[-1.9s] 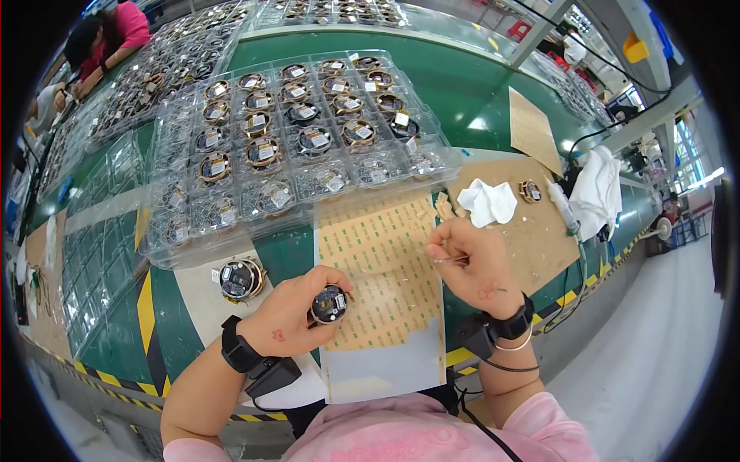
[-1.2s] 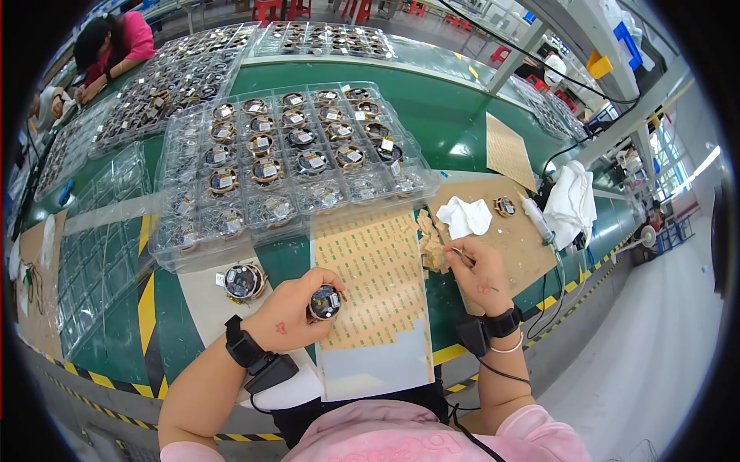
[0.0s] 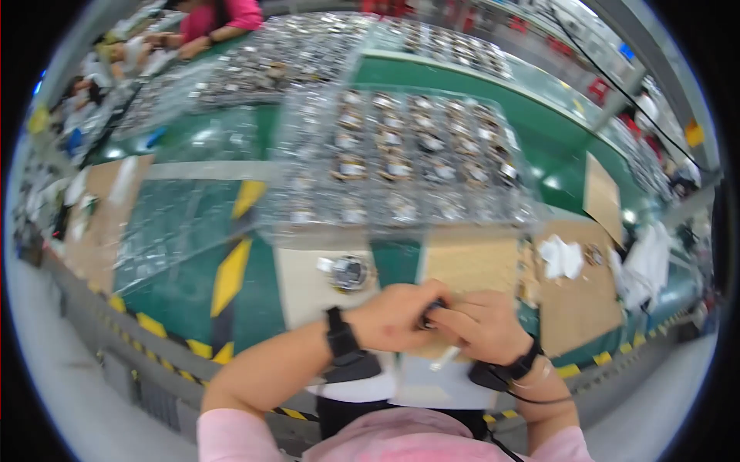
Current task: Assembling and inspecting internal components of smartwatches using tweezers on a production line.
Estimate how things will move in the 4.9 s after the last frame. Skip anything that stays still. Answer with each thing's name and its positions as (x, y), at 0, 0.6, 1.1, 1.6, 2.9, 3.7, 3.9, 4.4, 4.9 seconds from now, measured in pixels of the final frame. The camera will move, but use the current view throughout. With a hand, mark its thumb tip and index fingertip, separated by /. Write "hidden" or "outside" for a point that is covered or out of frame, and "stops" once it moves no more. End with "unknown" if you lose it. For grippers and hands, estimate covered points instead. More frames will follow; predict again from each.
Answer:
open smartwatch case with gold rim: (432, 313) (438, 311) (443, 315) (442, 312) (423, 304) (435, 298) (430, 293) (427, 301) (428, 314)
metal tweezers: (446, 356) (449, 343) (455, 342) (461, 339) (540, 298) (555, 299) (560, 299) (523, 305) (487, 316)
left hand: (432, 332)/(444, 302) (444, 329)/(451, 299) (443, 331)/(452, 300) (439, 330)/(452, 301) (429, 326)/(438, 294) (435, 324)/(444, 279) (436, 318)/(443, 274) (434, 326)/(441, 283) (437, 335)/(450, 299)
right hand: (445, 327)/(434, 316) (450, 321)/(449, 318) (452, 324)/(453, 322) (454, 327)/(454, 322) (530, 298)/(534, 299) (549, 287)/(549, 284) (548, 281)/(522, 292) (510, 299)/(497, 307) (464, 329)/(470, 312)

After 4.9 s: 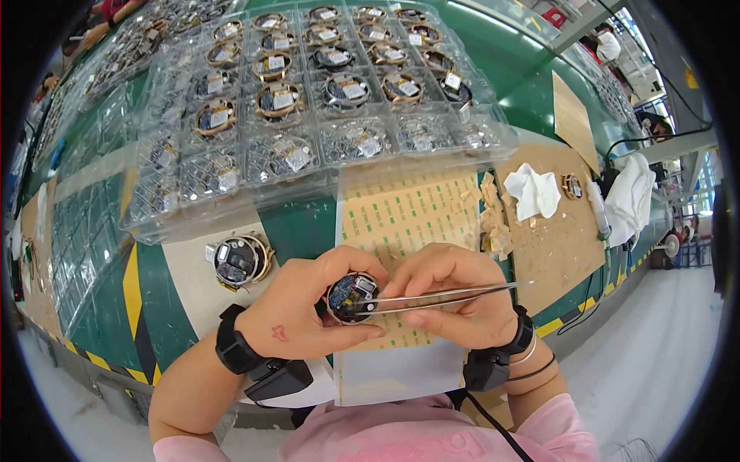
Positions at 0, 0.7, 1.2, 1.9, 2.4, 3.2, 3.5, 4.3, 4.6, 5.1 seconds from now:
open smartwatch case with gold rim: (353, 298) (355, 312) (357, 313) stops
metal tweezers: (437, 298) (443, 298) (442, 296) (437, 291) (436, 287) (437, 285) (444, 293) (426, 290) stops
left hand: (372, 323)/(380, 274) (370, 341)/(369, 287) (366, 348)/(368, 301) (363, 342)/(373, 300) (362, 342)/(372, 303) (363, 343)/(377, 301) (363, 341)/(377, 298) (361, 344)/(370, 306) stops
right hand: (405, 319)/(411, 295) (403, 323)/(407, 301) (406, 322)/(408, 300) (404, 311)/(402, 299) (404, 310)/(399, 301) (402, 320)/(399, 302) (405, 320)/(404, 301) (395, 319)/(392, 305) stops

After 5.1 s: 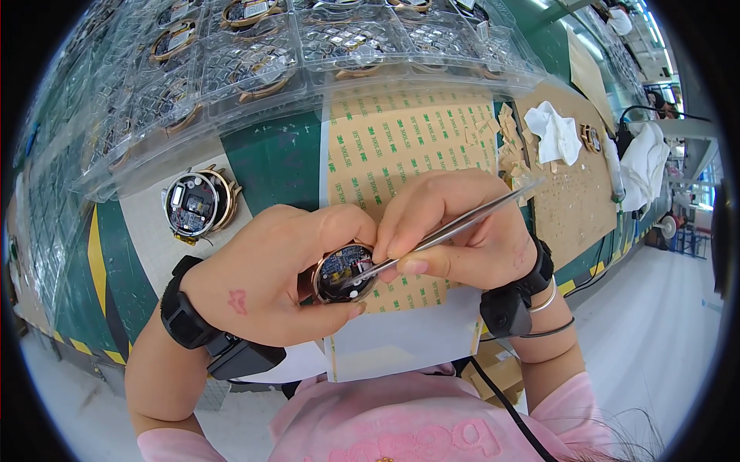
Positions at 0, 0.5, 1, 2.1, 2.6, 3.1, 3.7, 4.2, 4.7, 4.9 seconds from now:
open smartwatch case with gold rim: (347, 274) (345, 273) (348, 279) (350, 251) (365, 254) (363, 243) (367, 240) (349, 231) (332, 222) (341, 223)
metal tweezers: (442, 233) (444, 249) (446, 247) (388, 327) (408, 301) (409, 276) (415, 278) (411, 287) (436, 214) (541, 184)
left hand: (354, 310)/(368, 256) (353, 306)/(367, 251) (350, 310)/(367, 258) (356, 294)/(377, 233) (377, 288)/(394, 239) (379, 283)/(399, 229) (377, 281)/(396, 231) unknown
right hand: (402, 276)/(397, 254) (403, 281)/(397, 259) (403, 287)/(400, 267) (375, 271)/(350, 267) (395, 275)/(372, 277) (400, 260)/(377, 252) (397, 262)/(381, 257) (386, 266)/(378, 261) (404, 226)/(411, 222) (491, 187)/(486, 190)

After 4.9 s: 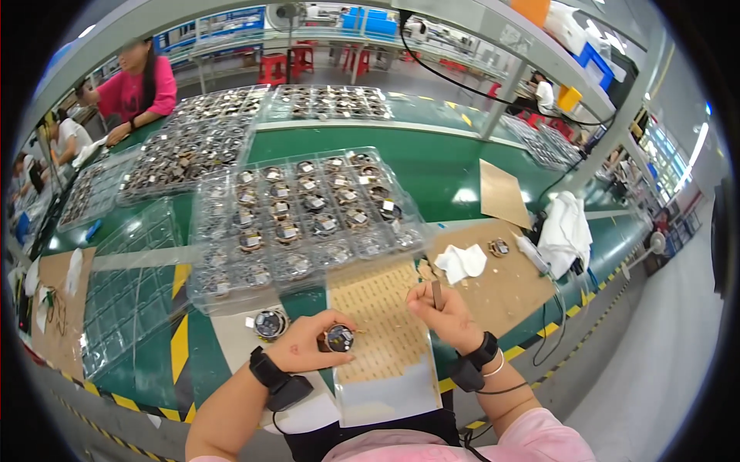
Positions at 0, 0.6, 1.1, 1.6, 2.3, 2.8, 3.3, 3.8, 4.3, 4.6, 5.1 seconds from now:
open smartwatch case with gold rim: (338, 338) (338, 339) (343, 334) (342, 339) (345, 353) (346, 353) (346, 347) (347, 341) (347, 343) (345, 341) (340, 337)
metal tweezers: (437, 296) (437, 299) (452, 296) (462, 335) (444, 364) (445, 365) (447, 366) (409, 333) (403, 338) (393, 354) (399, 355)
small tan adhesive tape piece: hidden hidden hidden hidden (405, 368) (406, 370) (398, 383) (359, 340) (350, 345) (347, 343) (347, 340)
left hand: (352, 361)/(353, 330) (350, 363)/(351, 331) (353, 361)/(354, 323) (351, 363)/(355, 326) (356, 373)/(355, 342) (358, 371)/(356, 342) (357, 368)/(355, 335) (352, 361)/(353, 326) (351, 363)/(354, 328) (353, 352)/(354, 326) (338, 344)/(340, 327)
right hand: (408, 307)/(408, 310) (430, 306)/(440, 299) (446, 304)/(452, 300) (455, 331)/(455, 333) (432, 363)/(429, 362) (435, 367)/(430, 366) (437, 370)/(434, 367) (403, 332)/(398, 333) (390, 339)/(388, 338) (386, 354)/(385, 345) (385, 361)/(388, 351)

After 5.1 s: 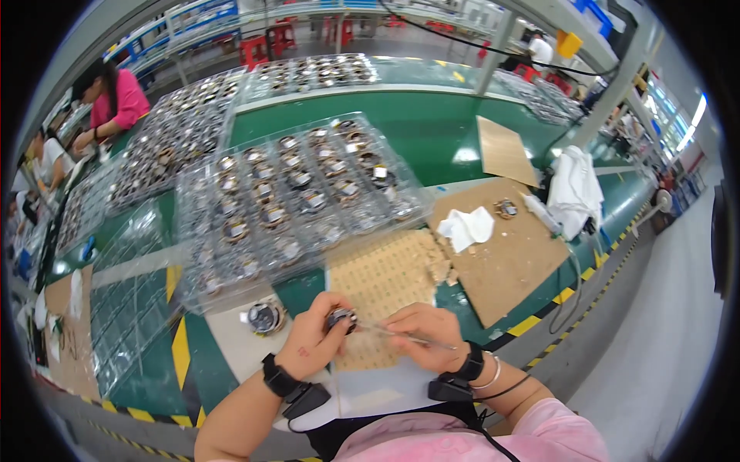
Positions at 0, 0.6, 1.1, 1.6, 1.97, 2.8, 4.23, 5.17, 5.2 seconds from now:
open smartwatch case with gold rim: (341, 320) (344, 319) (342, 319) (342, 318) (341, 310) (336, 298) (352, 332) (342, 310) (344, 308)
metal tweezers: (405, 336) (402, 328) (409, 316) (478, 291) (489, 296) (378, 286) hidden (383, 297) (382, 297)
left hand: (340, 328)/(340, 309) (353, 336)/(348, 302) (352, 337)/(347, 301) (349, 335)/(346, 302) (347, 333)/(342, 292) (338, 329)/(324, 266) (349, 339)/(342, 276) (343, 318)/(350, 295) (344, 318)/(351, 295)
right hand: (390, 344)/(392, 333) (389, 331)/(387, 322) (399, 319)/(395, 312) (465, 287)/(468, 279) (475, 282)/(471, 278) (353, 294)/(354, 286) (351, 318)/(343, 305) (362, 310)/(355, 302) (362, 308)/(355, 301)

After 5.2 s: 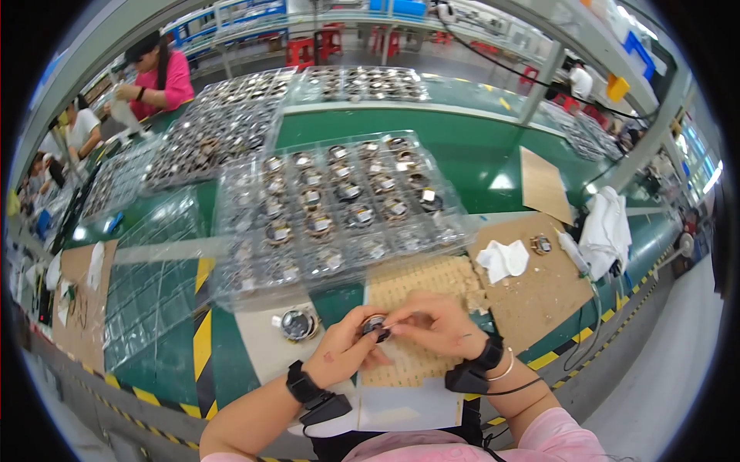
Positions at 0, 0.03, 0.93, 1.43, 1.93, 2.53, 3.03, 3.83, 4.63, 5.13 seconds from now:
open smartwatch case with gold rim: (376, 328) (378, 325) (348, 321) (344, 321) (363, 327) (372, 330) (368, 330) (369, 332) (367, 329) (371, 326)
metal tweezers: (419, 320) (418, 320) hidden hidden (401, 322) (407, 315) (409, 314) (409, 314) (404, 315) (400, 317)
left hand: (376, 336)/(384, 314) (377, 335)/(386, 313) (352, 321)/(358, 299) (334, 330)/(336, 308) (360, 330)/(369, 308) (370, 333)/(376, 314) (366, 331)/(370, 313) (369, 334)/(374, 315) (366, 331)/(374, 312) (367, 335)/(373, 307)
right hand: (396, 330)/(390, 322) (397, 329)/(391, 321) (366, 339)/(370, 325) (366, 335)/(366, 322) (383, 332)/(382, 317) (388, 328)/(389, 319) stops

